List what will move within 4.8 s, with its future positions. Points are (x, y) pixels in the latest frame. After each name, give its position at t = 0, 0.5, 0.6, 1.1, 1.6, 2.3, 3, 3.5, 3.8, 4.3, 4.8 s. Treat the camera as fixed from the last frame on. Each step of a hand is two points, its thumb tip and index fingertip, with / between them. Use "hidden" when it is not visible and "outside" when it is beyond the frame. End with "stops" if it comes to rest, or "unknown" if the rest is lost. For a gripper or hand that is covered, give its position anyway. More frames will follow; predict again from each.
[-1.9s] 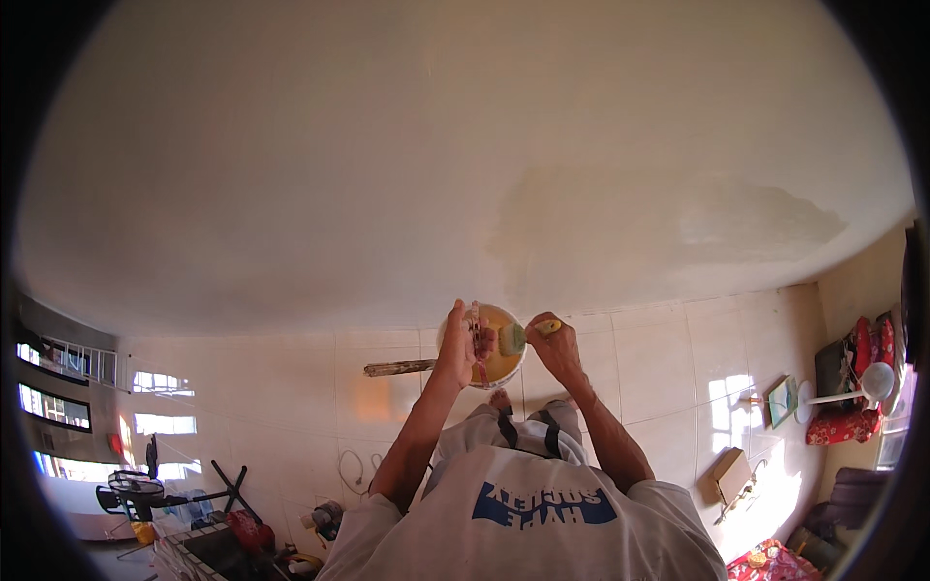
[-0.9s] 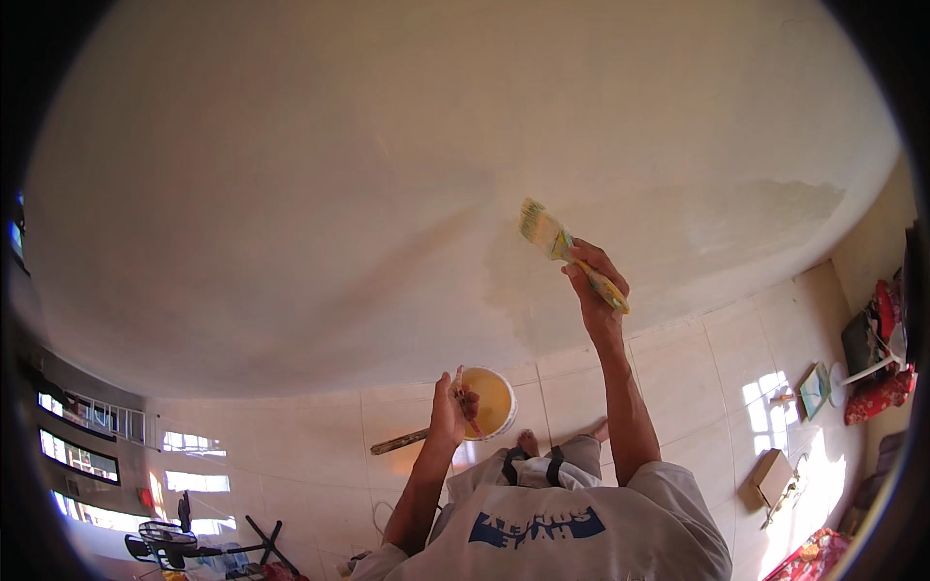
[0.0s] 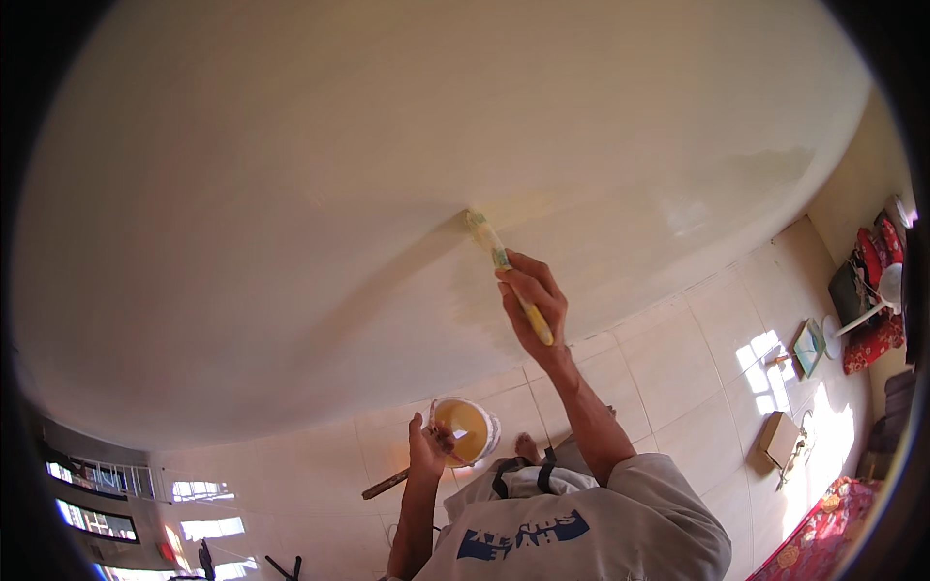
yellow-handled paintbrush: (507, 272) (665, 224) (638, 222) (673, 202) (611, 218) (716, 185) (724, 177) (668, 200) (721, 184) (712, 179) (592, 210)
small white paint bucket: (464, 433) (470, 431) (469, 431) (469, 431) (471, 429) (474, 426) (480, 422) (482, 421) (484, 419) (485, 416) (472, 422)
left hand: (413, 413)/(437, 423) (419, 411)/(443, 422) (418, 411)/(443, 423) (415, 411)/(439, 424) (416, 408)/(441, 421) (420, 405)/(445, 420) (425, 404)/(449, 418) stops
right hand: (506, 285)/(504, 272) (661, 229)/(661, 218) (633, 231)/(632, 221) (673, 211)/(674, 200) (605, 229)/(604, 220) (706, 191)/(712, 181) (728, 183)/(728, 174) (664, 207)/(668, 196) (723, 190)/(725, 181) (708, 184)/(711, 173) (586, 219)/(586, 210)

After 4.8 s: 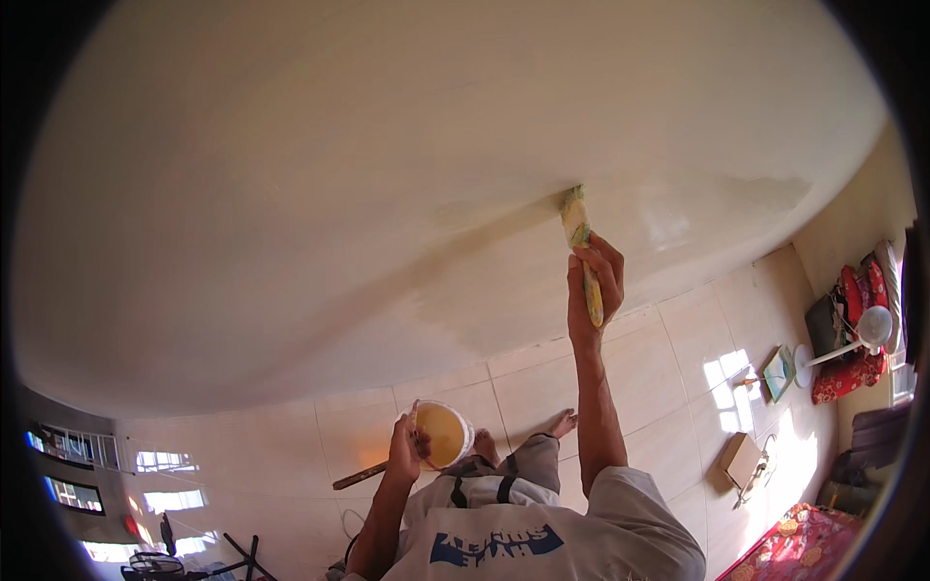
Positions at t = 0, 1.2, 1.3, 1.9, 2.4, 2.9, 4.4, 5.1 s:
yellow-handled paintbrush: (583, 250) (508, 271) (484, 279) (531, 269) (391, 290) (512, 265) (579, 279) (560, 273)
small white paint bucket: (439, 434) (423, 443) (424, 443) (420, 444) (423, 441) (422, 442) (430, 443) (431, 441)
left hand: (399, 414)/(419, 426) (387, 425)/(404, 416) (389, 425)/(406, 418) (385, 426)/(399, 418) (387, 424)/(401, 417) (385, 423)/(401, 417) (381, 422)/(403, 435) (384, 416)/(404, 432)
right hand: (575, 257)/(576, 250) (502, 280)/(501, 272) (472, 292)/(469, 285) (531, 277)/(524, 267) (389, 304)/(376, 290) (506, 273)/(499, 258) (574, 284)/(579, 274) (557, 285)/(563, 272)

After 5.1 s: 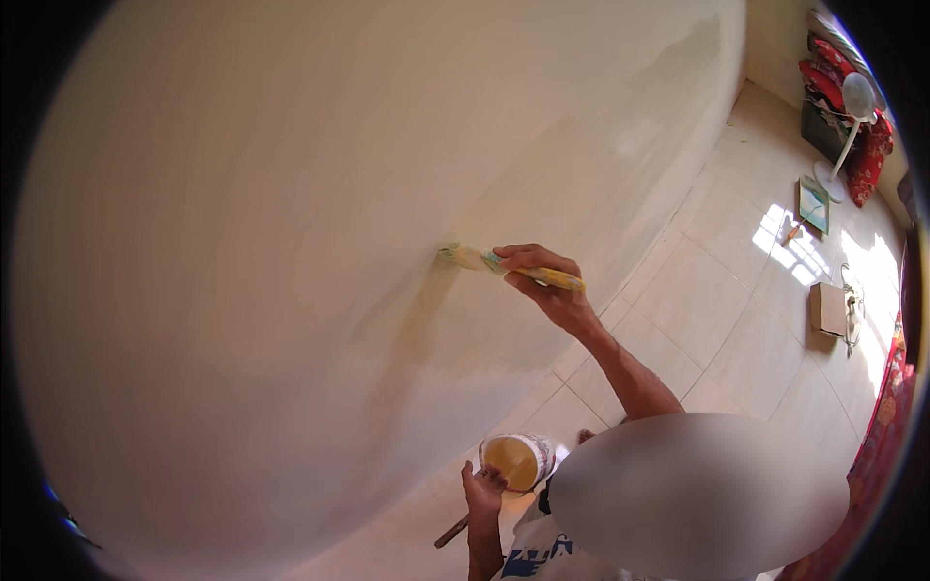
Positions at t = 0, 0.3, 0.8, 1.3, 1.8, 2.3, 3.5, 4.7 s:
yellow-handled paintbrush: (504, 266) (569, 199) (585, 169) (513, 182) (586, 108) (514, 208) (567, 141) (548, 173)
small white paint bucket: (516, 462) (520, 460) (524, 451) (522, 446) stops
right hand: (509, 276)/(504, 264) (570, 206)/(565, 196) (585, 173)/(580, 164) (505, 201)/(499, 188) (586, 109)/(584, 103) (518, 222)/(511, 209) (570, 152)/(566, 141) (549, 187)/(543, 181)

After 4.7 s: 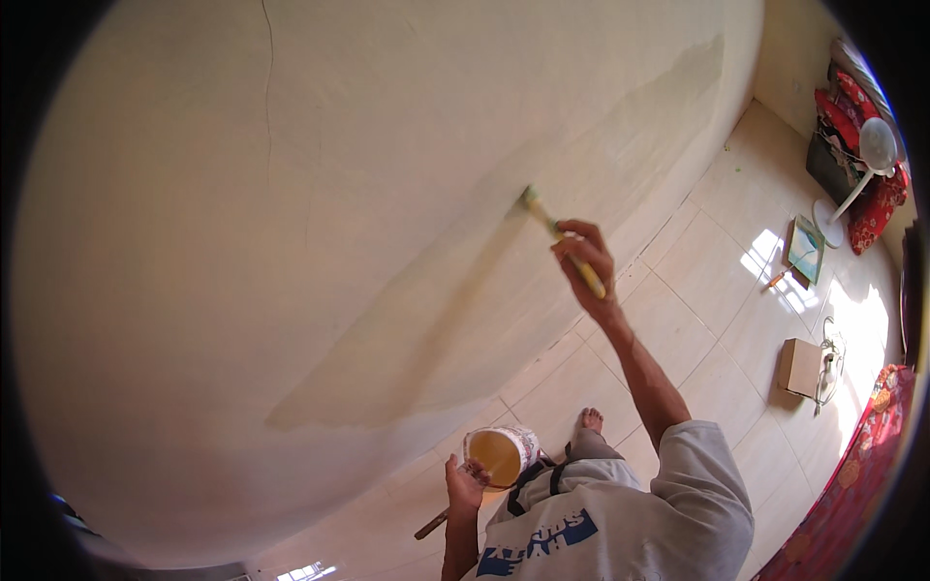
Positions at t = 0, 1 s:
yellow-handled paintbrush: (561, 240) (534, 227)
right hand: (559, 252)/(555, 248) (535, 244)/(527, 235)

